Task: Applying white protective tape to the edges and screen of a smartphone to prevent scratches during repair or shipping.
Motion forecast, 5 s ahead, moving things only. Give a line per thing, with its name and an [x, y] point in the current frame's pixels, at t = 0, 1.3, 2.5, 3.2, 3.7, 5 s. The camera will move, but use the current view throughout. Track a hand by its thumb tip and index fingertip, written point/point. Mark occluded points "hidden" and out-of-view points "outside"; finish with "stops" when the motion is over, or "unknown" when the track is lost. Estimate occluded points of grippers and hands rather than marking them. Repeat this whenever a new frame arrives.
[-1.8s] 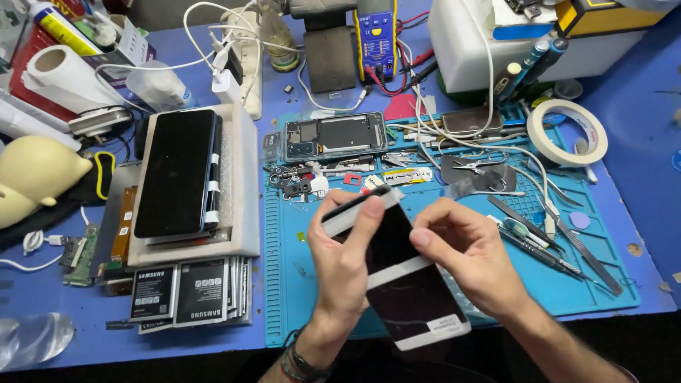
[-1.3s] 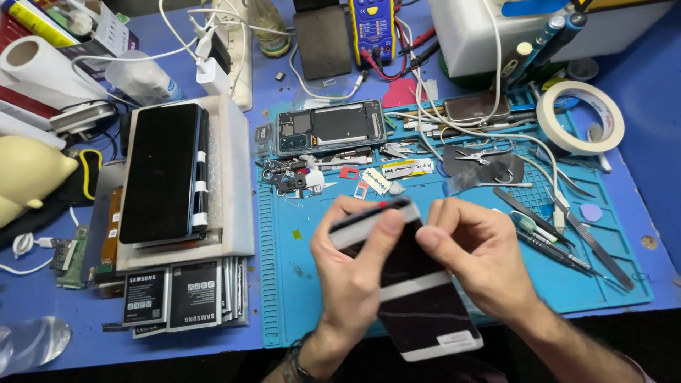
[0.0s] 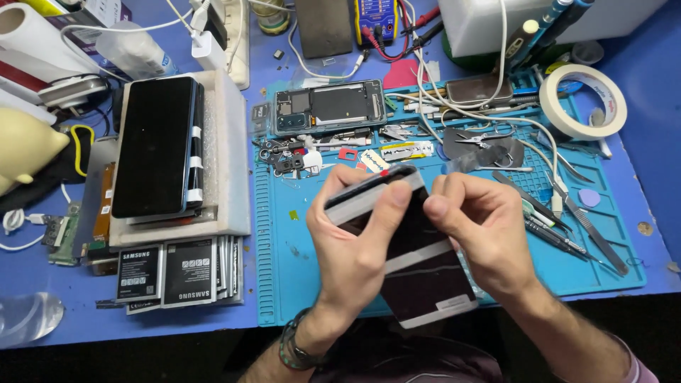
smartphone with white tape strips: [404, 250] [413, 266] [413, 262] [407, 233] [427, 264] [415, 240]
left hand: [401, 189]/[378, 196] [431, 214]/[413, 207] [469, 235]/[419, 230] [425, 239]/[417, 208] [406, 282]/[400, 244] [392, 240]/[387, 224]
right hand: [427, 201]/[453, 231] [455, 212]/[449, 195] [457, 185]/[489, 218] [462, 217]/[456, 200] [465, 282]/[452, 229] [437, 238]/[429, 184]

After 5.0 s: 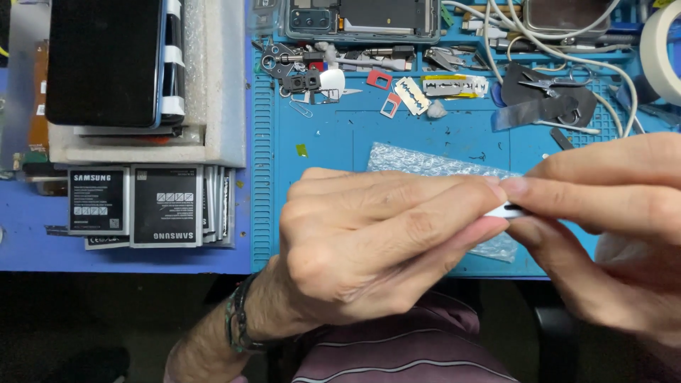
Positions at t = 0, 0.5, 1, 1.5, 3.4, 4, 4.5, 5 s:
smartphone with white tape strips: [502, 212] [472, 158] [490, 191] [499, 168] [463, 87] [502, 230] [485, 217] [423, 184]
left hand: [492, 213]/[494, 191] [462, 147]/[458, 79] [478, 146]/[467, 78] [482, 158]/[488, 125] [441, 81]/[441, 23] [490, 149]/[492, 64] [492, 142]/[500, 79] [438, 113]/[410, 66]
right hand: [510, 208]/[525, 135] [545, 107]/[542, 82] [588, 121]/[557, 101] [603, 169]/[583, 139] [494, 87]/outside [586, 129]/[577, 85] [579, 152]/[577, 108] [485, 286]/[478, 210]

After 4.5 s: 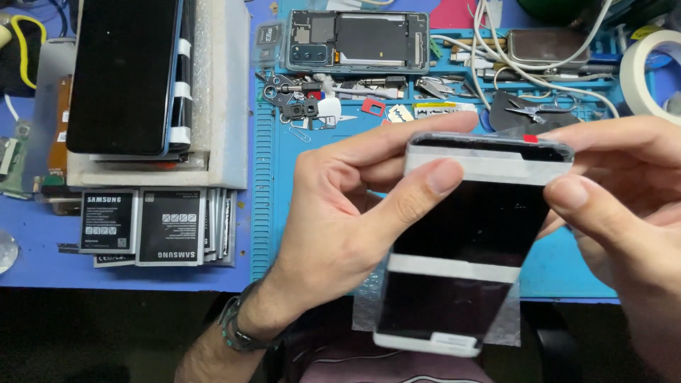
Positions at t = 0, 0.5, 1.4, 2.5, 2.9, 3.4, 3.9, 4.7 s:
smartphone with white tape strips: [463, 243] [403, 211] [468, 216] [474, 266] [481, 228] [483, 218] [487, 222] [478, 224]
left hand: [456, 178]/[468, 120] [414, 148]/[390, 105] [488, 211]/[477, 182] [522, 260]/[492, 240] [524, 233]/[482, 213] [517, 236]/[474, 210] [520, 234]/[490, 198] [509, 238]/[474, 208]
right hand: [551, 182]/[549, 140] [476, 308]/[467, 232] [535, 178]/[515, 167] [460, 242]/[578, 243] [539, 196]/[534, 196] [515, 180]/[529, 186] [508, 181]/[509, 179] [514, 189]/[495, 179]

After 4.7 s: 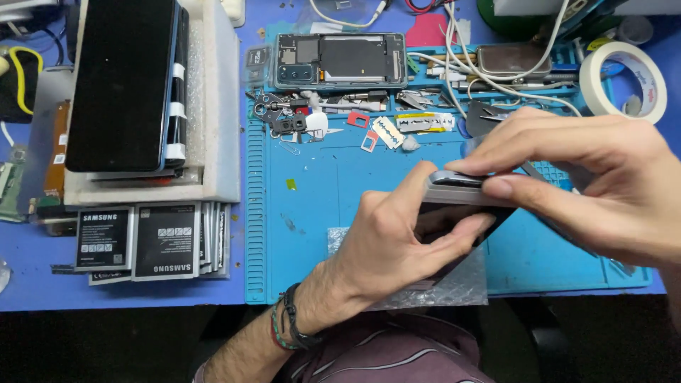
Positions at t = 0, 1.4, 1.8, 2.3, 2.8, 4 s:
right hand: [483, 181]/[467, 174] [477, 171]/[460, 164] [477, 172]/[462, 169] [450, 176]/[461, 174] [423, 176]/[465, 177] [454, 181]/[471, 176]

